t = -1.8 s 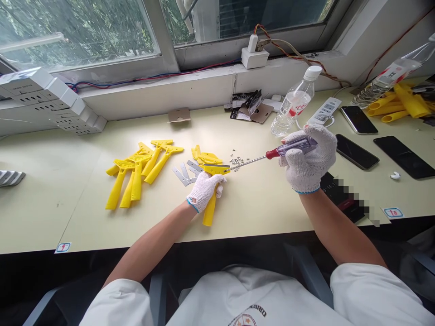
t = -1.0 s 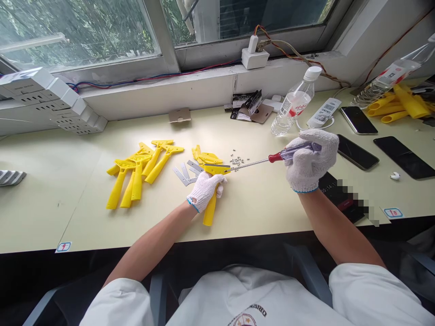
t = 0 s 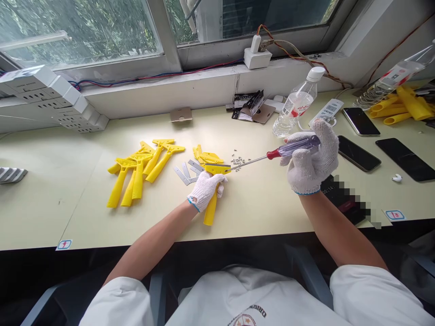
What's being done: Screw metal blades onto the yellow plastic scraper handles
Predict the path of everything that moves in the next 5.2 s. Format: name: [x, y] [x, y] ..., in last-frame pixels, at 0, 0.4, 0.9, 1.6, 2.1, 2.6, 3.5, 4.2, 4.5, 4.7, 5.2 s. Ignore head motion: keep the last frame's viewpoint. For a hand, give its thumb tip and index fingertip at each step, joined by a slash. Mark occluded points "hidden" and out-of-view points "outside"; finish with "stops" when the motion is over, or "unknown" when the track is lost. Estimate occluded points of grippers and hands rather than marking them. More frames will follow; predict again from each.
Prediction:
screwdriver with clear purple and red handle: [276, 153] [278, 156] [277, 155] [275, 150] [273, 152] [271, 154] [274, 157] [274, 155] [276, 154] [278, 154] [264, 175]
right hand: [296, 155]/[315, 126] [307, 152]/[304, 132] [295, 149]/[301, 139] [288, 146]/[299, 125] unknown

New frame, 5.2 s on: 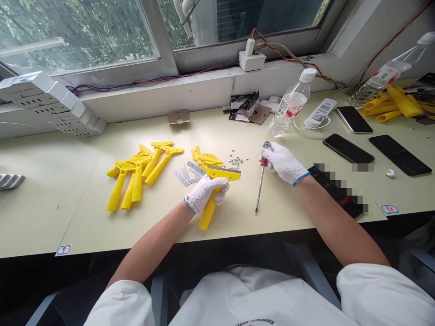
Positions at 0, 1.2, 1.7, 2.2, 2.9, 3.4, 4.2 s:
yellow plastic scraper with metal blade: [215, 192] [221, 199] [221, 200] [222, 199] [224, 189] [223, 191] [223, 184]
screwdriver with clear purple and red handle: [262, 174] [268, 183] stops
left hand: [230, 182]/[222, 188] [237, 200]/[232, 207] [237, 200]/[231, 206] [238, 200]/[233, 206] [231, 189]/[231, 188] unknown
right hand: [259, 151]/[263, 152] [238, 185]/[244, 189] [238, 184]/[244, 188] [243, 184]/[248, 188] [237, 183]/[237, 184] [238, 186]/[237, 188] [241, 185]/[240, 179]

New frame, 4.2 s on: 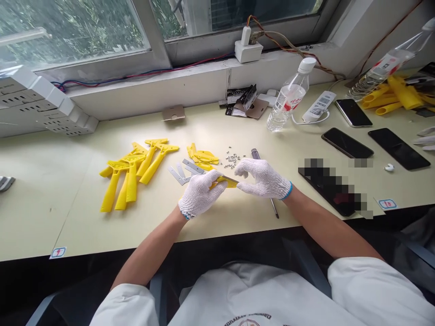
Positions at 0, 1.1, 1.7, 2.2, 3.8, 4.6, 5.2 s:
yellow plastic scraper with metal blade: [217, 183] [219, 194] [211, 187] [213, 187] [216, 191] [225, 180] [223, 178]
left hand: [222, 182]/[221, 182] [231, 188]/[229, 191] [219, 175]/[220, 170] [221, 179]/[224, 171] [229, 187]/[226, 176] [223, 190]/[236, 180] [220, 190]/[231, 178]
right hand: [236, 183]/[235, 177] [239, 163]/[235, 158] [236, 171]/[234, 171] [236, 178]/[239, 178] [232, 183]/[228, 179] [235, 175]/[237, 178] [237, 168]/[233, 170]

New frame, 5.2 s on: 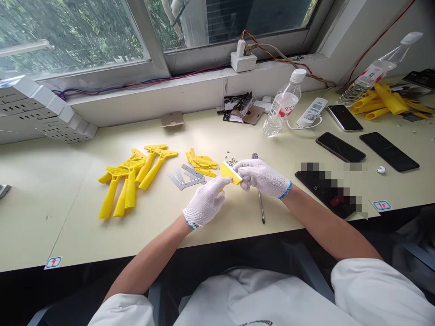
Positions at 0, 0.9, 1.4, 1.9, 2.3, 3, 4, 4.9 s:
yellow plastic scraper with metal blade: [223, 183] [219, 188] [219, 187] [220, 188] [221, 188] [221, 190] stops
screwdriver with clear purple and red handle: [259, 187] hidden hidden [265, 196] stops
left hand: [220, 195]/[231, 182] [225, 185]/[219, 172] [227, 184]/[220, 173] [228, 187]/[225, 173] [227, 189]/[227, 174] [228, 191]/[229, 175] stops

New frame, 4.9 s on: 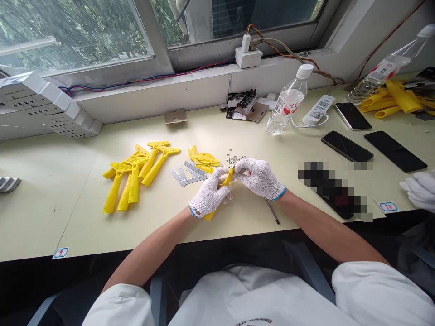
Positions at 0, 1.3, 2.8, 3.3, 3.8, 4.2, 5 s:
screwdriver with clear purple and red handle: [264, 196] [261, 188] [279, 154] [257, 197] [281, 172] [270, 174] [272, 162]
left hand: [228, 189]/[231, 175] [228, 185]/[225, 171] [225, 182]/[219, 174] [226, 180]/[221, 173] [227, 185]/[222, 173] [223, 181]/[218, 171] [224, 181]/[218, 171]
right hand: [233, 173]/[235, 173] [244, 172]/[246, 168] [295, 147]/[301, 144] [255, 215]/[274, 214] [279, 178]/[274, 166] [278, 186]/[293, 171] [284, 168]/[302, 152]

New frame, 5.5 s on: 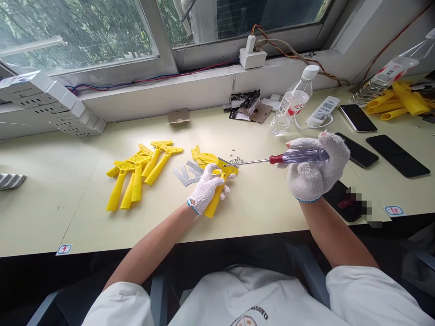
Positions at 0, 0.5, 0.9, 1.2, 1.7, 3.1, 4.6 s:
right hand: [302, 166]/[321, 138] [306, 154]/[308, 139] [300, 156]/[313, 141] [301, 154]/[305, 142] [300, 144]/[297, 147] unknown

